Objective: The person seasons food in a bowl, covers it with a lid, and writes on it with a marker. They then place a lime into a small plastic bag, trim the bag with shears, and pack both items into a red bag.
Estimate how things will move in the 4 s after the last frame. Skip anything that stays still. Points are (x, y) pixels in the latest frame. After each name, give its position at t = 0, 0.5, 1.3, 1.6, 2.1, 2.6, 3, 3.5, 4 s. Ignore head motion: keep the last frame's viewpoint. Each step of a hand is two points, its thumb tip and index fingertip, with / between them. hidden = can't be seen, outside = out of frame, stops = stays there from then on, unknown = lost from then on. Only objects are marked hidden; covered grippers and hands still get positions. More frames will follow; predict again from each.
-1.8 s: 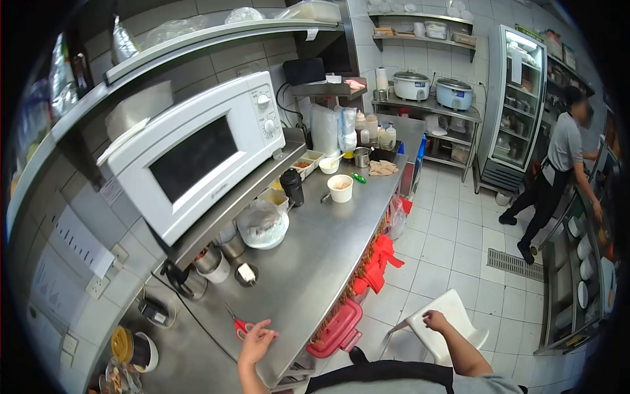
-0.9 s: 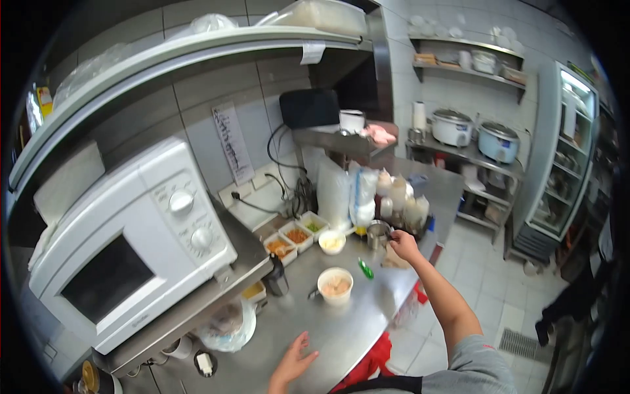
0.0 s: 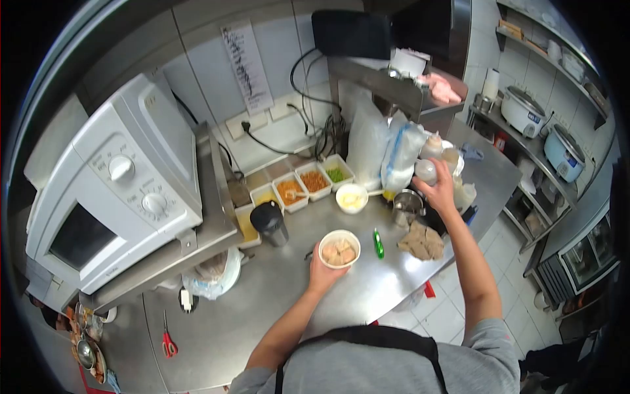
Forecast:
small seasoning shaker: (426, 171) (361, 249) (435, 157) (426, 172) (425, 179) stops
clear round bowl lid: hidden hidden hidden hidden hidden hidden hidden outside (359, 251)
left hand: (349, 267)/(326, 241) (346, 274)/(325, 247) (349, 257)/(307, 220) outside unknown
right hand: (416, 181)/(427, 161) (366, 250)/(360, 243) (428, 167)/(433, 147) (420, 181)/(427, 164) (503, 57)/(495, 47) unknown

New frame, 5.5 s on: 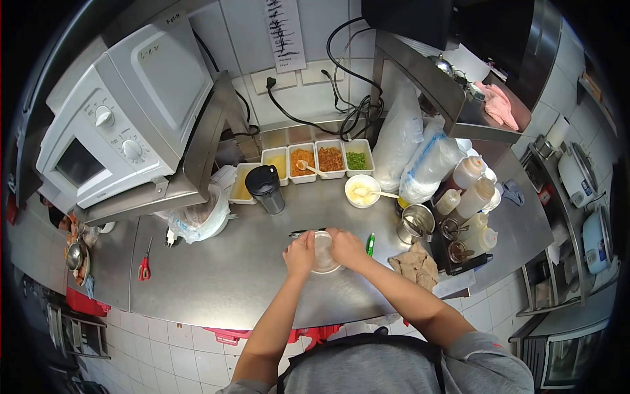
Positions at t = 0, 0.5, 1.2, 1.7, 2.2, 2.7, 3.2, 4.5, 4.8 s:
white paper bowl of food: (324, 253) (324, 254) (324, 254) (324, 254) (324, 254) (324, 254) (332, 286) (310, 267) (310, 267)
clear round bowl lid: (324, 251) (324, 252) (324, 252) (324, 252) (324, 252) (324, 252) (332, 286) (309, 266) (309, 266)
strip of clear tape: hidden hidden hidden (503, 315) (481, 329) (336, 288) hidden hidden hidden
strip of clear tape: hidden hidden hidden hidden (496, 281) (307, 200) hidden hidden hidden
left hand: (312, 232)/(311, 233) (312, 232)/(303, 225) (419, 246)/(416, 233) (487, 262)/(485, 265) (498, 272)/(495, 271) (313, 209)/(305, 201) (328, 260)/(322, 251) (335, 255)/(317, 234) (334, 250)/(315, 231)
right hand: (336, 242)/(329, 231) (340, 231)/(337, 222) (489, 250)/(482, 253) (502, 333)/(502, 336) (481, 337)/(478, 338) (340, 296)/(336, 298) (339, 287)/(342, 281) (525, 214)/(522, 203) (528, 213)/(525, 204)

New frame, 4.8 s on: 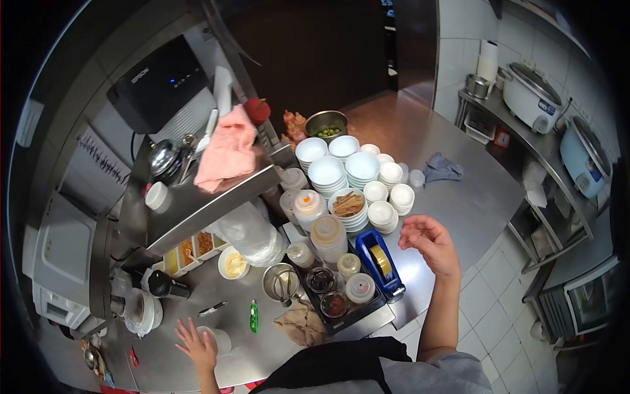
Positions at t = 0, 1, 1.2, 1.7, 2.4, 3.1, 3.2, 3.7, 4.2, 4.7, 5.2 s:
black marker: hidden hidden hidden hidden (214, 374) (174, 335) (188, 334) (195, 337) (196, 335) stops
left hand: (205, 332)/(188, 320) (187, 324)/(175, 311) (187, 336)/(173, 325) (191, 347)/(173, 337) (226, 378)/(233, 370) (196, 353)/(194, 358) stops
right hand: (411, 237)/(406, 222) (357, 240)/(349, 234) (354, 244)/(348, 238) (353, 240)/(342, 224) (189, 346)/(211, 363) (168, 332)/(177, 337) (183, 338)/(187, 337) (192, 341)/(195, 340) (192, 338)/(196, 337) (194, 334)/(197, 333) (194, 333)/(196, 332)

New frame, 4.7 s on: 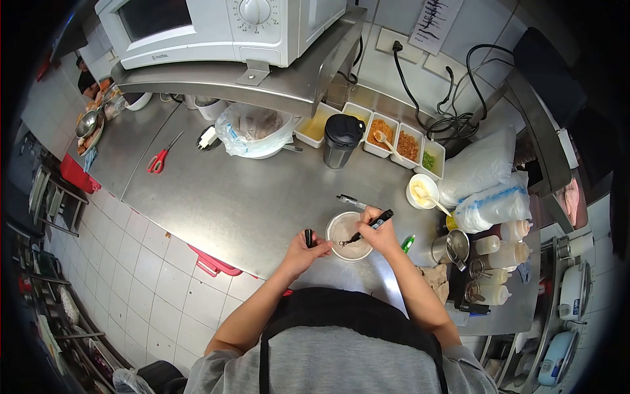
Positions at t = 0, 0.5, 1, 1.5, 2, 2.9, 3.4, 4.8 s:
black marker: (370, 227) (372, 225) (375, 224) (396, 235) (425, 300) hidden hidden hidden
black marker cap: (309, 238) (309, 238) (309, 239) (342, 242) (394, 285) hidden hidden hidden
left hand: (330, 243)/(314, 241) (330, 243)/(314, 241) (330, 243)/(314, 241) (359, 259)/(345, 246) (403, 289)/(398, 288) (461, 304)/(464, 293) (446, 294)/(450, 285) (441, 243)/(448, 231)
right hand: (358, 223)/(370, 228) (361, 223)/(373, 226) (364, 221)/(374, 224) (410, 230)/(388, 225) (435, 298)/(428, 299) (505, 259)/(505, 260) (535, 306)/(534, 294) (427, 286)/(429, 287)

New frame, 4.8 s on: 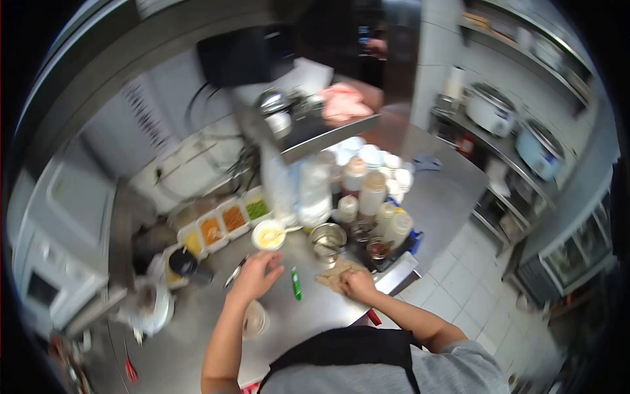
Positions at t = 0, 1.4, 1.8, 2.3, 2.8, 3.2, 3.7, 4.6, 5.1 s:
small cup of dark sauce: hidden hidden hidden hidden hidden hidden (500, 205) (329, 308) (316, 301)
small clear sauce cup lid: hidden hidden hidden hidden hidden (465, 144) (499, 204) (327, 308) (315, 300)
left hand: (280, 270)/(279, 257) (484, 208)/(483, 203) (442, 158)/(430, 149) (446, 151)/(438, 148) (451, 140)/(450, 135) (463, 142)/(461, 139) (493, 204)/(487, 208) (324, 308)/(320, 312) (327, 179)/(312, 171)
right hand: (341, 285)/(344, 283) (497, 250)/(496, 248) (503, 184)/(502, 184) (453, 139)/(452, 140) (446, 140)/(447, 139) (460, 130)/(459, 130) (504, 193)/(504, 192) (447, 211)/(444, 211) (393, 210)/(384, 204)

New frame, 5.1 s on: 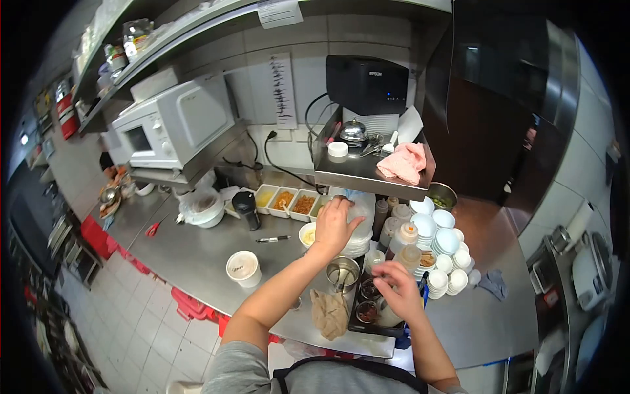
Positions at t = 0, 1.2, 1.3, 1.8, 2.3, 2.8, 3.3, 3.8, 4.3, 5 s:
small clear plastic bag: hidden (289, 181) (280, 194) (257, 236) (279, 254) (275, 273) (302, 276) (254, 256) (254, 256) (259, 260)
left hand: (359, 219)/(351, 205) (240, 156)/(249, 155) (237, 163)/(245, 163) (245, 233)/(249, 232) (259, 247)/(268, 239) (263, 265)/(284, 255) (210, 240)/(221, 230) (174, 182)/(172, 178) (172, 177)/(170, 177) (216, 236)/(212, 229)
right hand: (377, 281)/(375, 271) (333, 234)/(366, 221) (301, 230)/(326, 210) (264, 226)/(267, 224) (298, 291)/(303, 292) (274, 264)/(269, 261) (292, 278)/(295, 276) (246, 259)/(247, 260) (247, 242)/(252, 237) (215, 242)/(217, 214)

